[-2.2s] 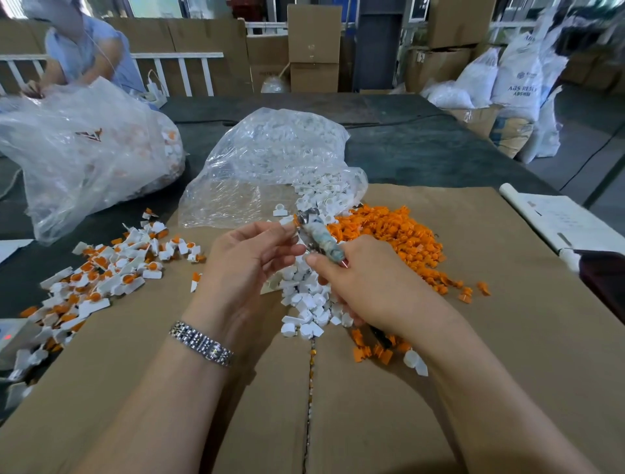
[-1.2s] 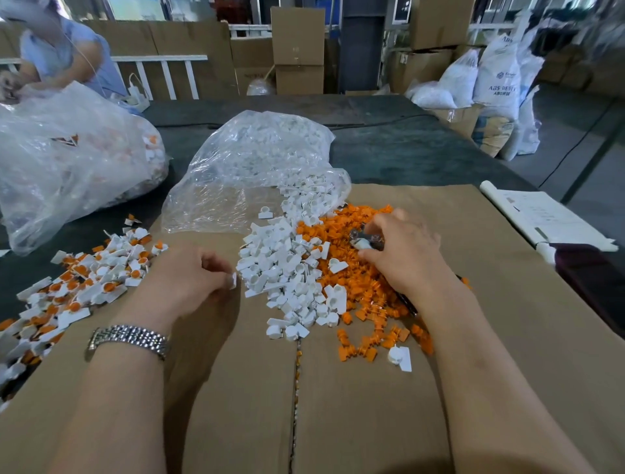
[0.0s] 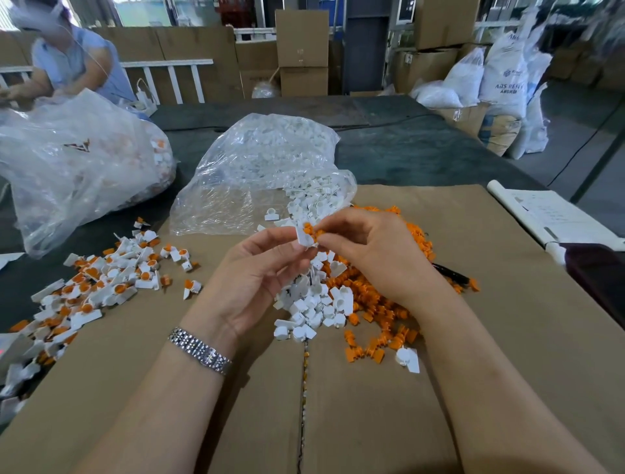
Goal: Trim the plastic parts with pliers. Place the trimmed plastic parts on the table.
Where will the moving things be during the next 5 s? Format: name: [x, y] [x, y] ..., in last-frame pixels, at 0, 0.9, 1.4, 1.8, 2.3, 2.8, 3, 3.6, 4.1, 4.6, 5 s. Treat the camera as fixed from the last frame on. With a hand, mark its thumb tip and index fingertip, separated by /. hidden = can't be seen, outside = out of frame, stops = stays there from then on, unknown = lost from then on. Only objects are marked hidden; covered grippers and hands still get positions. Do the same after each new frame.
pliers with taped red and black handles: [398, 258] [398, 258] [398, 258] [390, 260] [389, 261] [391, 232] [372, 247] [331, 274] [331, 277] [391, 250] [392, 259]
small white plastic part: [304, 237] [305, 240] [296, 234] [297, 239] [292, 235] [287, 232] [283, 227] [283, 230] [283, 234] hidden hidden
small orange plastic insert: [316, 234] [310, 234] [305, 235] [303, 238] [299, 236] [294, 233] [290, 228] [291, 232] [292, 235] hidden hidden
left hand: [302, 249]/[303, 234] [307, 246]/[310, 231] [300, 240]/[299, 236] [302, 245]/[296, 240] [299, 242]/[296, 239] [295, 237]/[293, 235] [291, 232]/[290, 230] [291, 237]/[286, 239] [289, 237]/[288, 241] [213, 243]/[212, 244] [263, 290]/[273, 275]
right hand: [323, 237]/[317, 230] [314, 232]/[311, 228] [309, 242]/[301, 225] [356, 252]/[375, 235] [362, 264]/[392, 255] [374, 220]/[375, 231] [351, 250]/[346, 257] [308, 262]/[323, 289] [302, 265]/[322, 290] [362, 246]/[384, 251] [362, 257]/[395, 249]

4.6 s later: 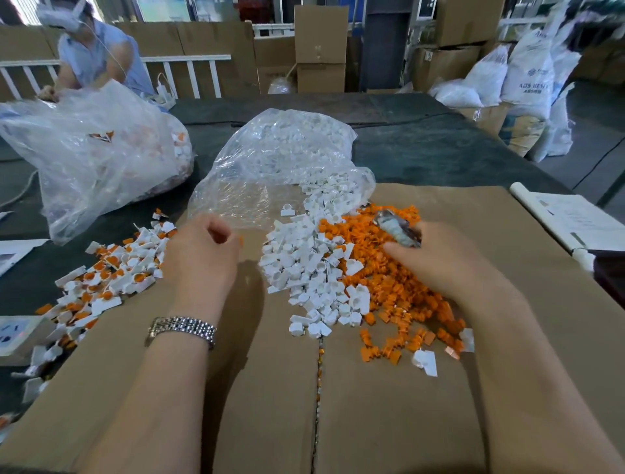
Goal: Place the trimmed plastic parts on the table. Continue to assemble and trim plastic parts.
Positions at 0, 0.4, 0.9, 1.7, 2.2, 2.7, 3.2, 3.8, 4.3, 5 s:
pliers with taped red and black handles: [414, 248] [413, 258] [426, 256] stops
small white plastic part: hidden [278, 275] [298, 267] [334, 252] [326, 241] [322, 231] [319, 233] [315, 233] [317, 236] [313, 240]
small orange plastic insert: hidden hidden hidden [348, 225] [336, 232] [327, 222] [327, 225] [326, 234] [327, 236] [318, 235]
left hand: [231, 235]/[231, 236] [280, 284]/[290, 269] [283, 246]/[288, 238] [325, 257]/[341, 244] [320, 243]/[332, 236] [318, 237]/[328, 224] [317, 235]/[326, 222] [319, 237]/[328, 233] [319, 237]/[318, 242] [319, 236]/[317, 243]
right hand: [381, 244]/[403, 250] [380, 255]/[414, 248] [364, 293]/[370, 281] [356, 223]/[348, 220] [342, 229]/[338, 226] [333, 221]/[337, 226] [329, 227]/[337, 235] [327, 243]/[322, 216] [328, 243]/[326, 223] [346, 223]/[359, 208]

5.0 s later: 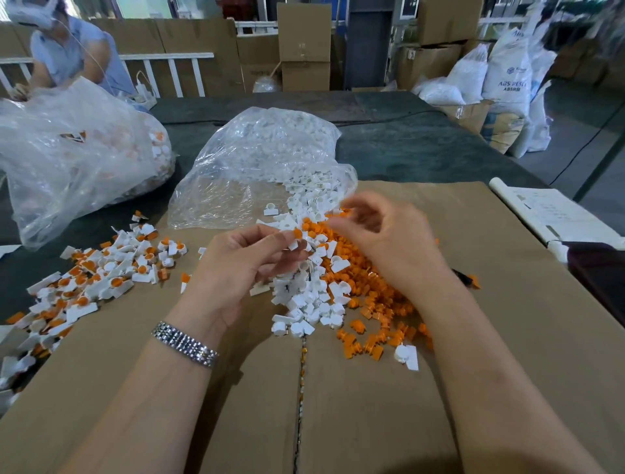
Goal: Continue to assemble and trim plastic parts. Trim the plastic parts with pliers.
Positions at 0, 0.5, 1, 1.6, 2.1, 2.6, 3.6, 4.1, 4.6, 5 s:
pliers with taped red and black handles: [402, 254] [400, 254] [349, 252] [329, 264] [325, 268] [327, 263] [388, 255] stops
small white plastic part: [292, 239] [293, 233] [275, 215] [276, 221] [277, 223] [272, 219] hidden hidden hidden hidden
small orange plastic insert: [297, 235] [299, 230] [282, 214] [284, 222] [285, 224] [281, 220] hidden hidden hidden hidden
small white plastic part: hidden hidden hidden hidden hidden hidden [253, 261] [265, 240] [296, 248] [308, 246]
left hand: [297, 235]/[296, 242] [296, 232]/[298, 234] [280, 218]/[279, 223] [281, 222]/[281, 231] [279, 228]/[277, 236] [271, 220]/[274, 233] [255, 255]/[259, 254] [260, 238]/[262, 233] [302, 259]/[304, 243] [313, 252]/[317, 232]
right hand: [324, 221]/[338, 206] [378, 253]/[404, 262] [329, 255]/[323, 270] [307, 261]/[318, 288] [308, 264]/[317, 295] [298, 256]/[313, 280] [359, 248]/[389, 241] [369, 274]/[367, 269] [344, 232]/[343, 232] [324, 238]/[318, 234]

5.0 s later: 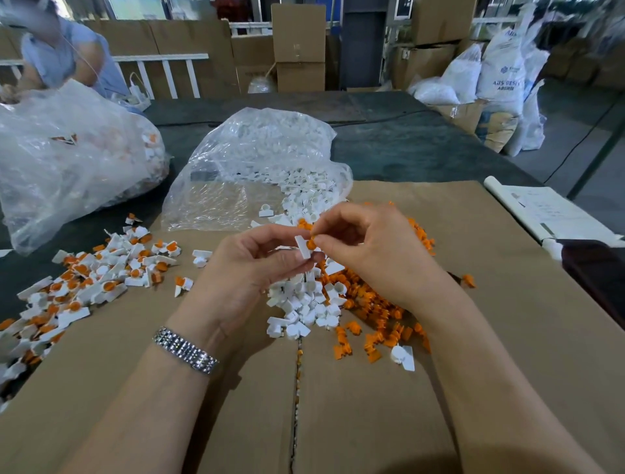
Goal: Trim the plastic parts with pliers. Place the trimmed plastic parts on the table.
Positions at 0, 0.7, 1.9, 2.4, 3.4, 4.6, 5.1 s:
pliers with taped red and black handles: [383, 260] [383, 260] [383, 260] [386, 262] [318, 265] [392, 246] [386, 252]
small white plastic part: [303, 247] [294, 238] [293, 250] [284, 241] [263, 219] hidden hidden
small orange plastic insert: [311, 243] [305, 233] [300, 249] [290, 238] [271, 220] hidden hidden
left hand: [308, 254]/[311, 233] [297, 244]/[302, 228] [295, 253]/[293, 252] [285, 243]/[283, 237] [269, 221]/[264, 227] [230, 249]/[233, 250] [251, 271]/[252, 268]
right hand: [318, 239]/[313, 235] [309, 242]/[304, 224] [300, 257]/[299, 238] [368, 271]/[400, 262] [303, 268]/[307, 289] [366, 242]/[395, 232] [356, 246]/[372, 234]

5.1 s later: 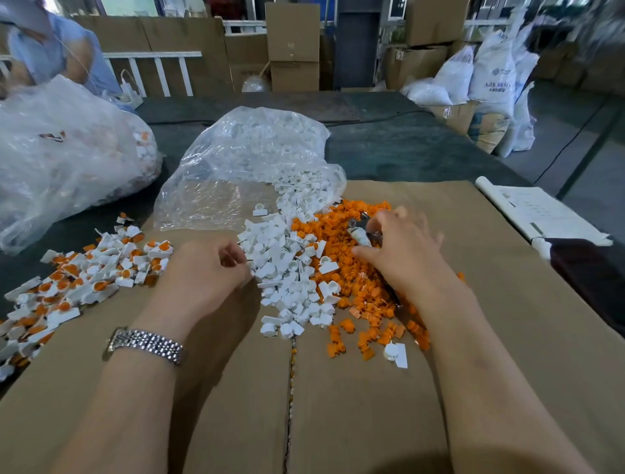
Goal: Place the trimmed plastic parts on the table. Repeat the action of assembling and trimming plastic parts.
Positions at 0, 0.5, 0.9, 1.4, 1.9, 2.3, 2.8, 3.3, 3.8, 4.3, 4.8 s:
pliers with taped red and black handles: [379, 250] [381, 252] [381, 252] [381, 252] [381, 252] [381, 252] [381, 252] [381, 252] [379, 258] [379, 212] [313, 260]
small white plastic part: [246, 266] [277, 238] [287, 242] [288, 236] [292, 227] [287, 231] [287, 236] [284, 238] [278, 238] [266, 228] [258, 219]
small orange plastic insert: hidden hidden [312, 219] [295, 227] [300, 224] [297, 229] [297, 233] [293, 238] [286, 236] [273, 225] [267, 220]
left hand: [244, 270]/[246, 267] [270, 244]/[277, 239] [281, 246]/[296, 233] [286, 239]/[297, 228] [283, 230]/[294, 223] [282, 237]/[295, 231] [282, 242]/[289, 233] [285, 247]/[286, 241] [283, 241]/[280, 235] [269, 227]/[269, 222] [267, 222]/[259, 223]
right hand: [349, 245]/[365, 233] [345, 260]/[340, 256] [320, 220]/[317, 217] [300, 228]/[300, 229] [306, 222]/[306, 226] [304, 240]/[293, 212] [300, 244]/[297, 224] [298, 247]/[295, 228] [360, 263]/[393, 259] [364, 217]/[357, 231] [300, 265]/[301, 286]

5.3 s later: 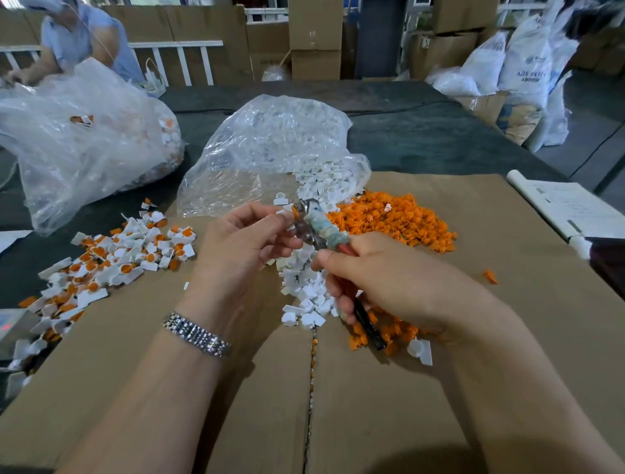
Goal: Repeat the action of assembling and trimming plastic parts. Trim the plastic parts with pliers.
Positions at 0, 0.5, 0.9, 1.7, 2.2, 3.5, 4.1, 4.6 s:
pliers with taped red and black handles: [342, 254] [358, 236] [412, 239] [408, 245] stops
small white plastic part: [287, 213] [274, 206] hidden hidden hidden hidden hidden hidden
small orange plastic insert: [295, 211] [278, 207] hidden hidden hidden hidden hidden hidden
small white plastic part: hidden hidden hidden [265, 237] [293, 242] [317, 220] [328, 222] [318, 217]
left hand: [291, 217]/[288, 217] [268, 204]/[272, 208] [235, 235]/[242, 227] [272, 238]/[265, 237] [287, 241]/[286, 229] [308, 223]/[318, 209] [331, 236]/[324, 228] [313, 223]/[320, 212]
right hand: [319, 254]/[326, 283] [326, 228]/[329, 250] [385, 235]/[418, 227] [374, 253]/[367, 244] [371, 228]/[372, 224] [335, 222]/[331, 218] [338, 217]/[338, 212] [336, 221]/[331, 212]

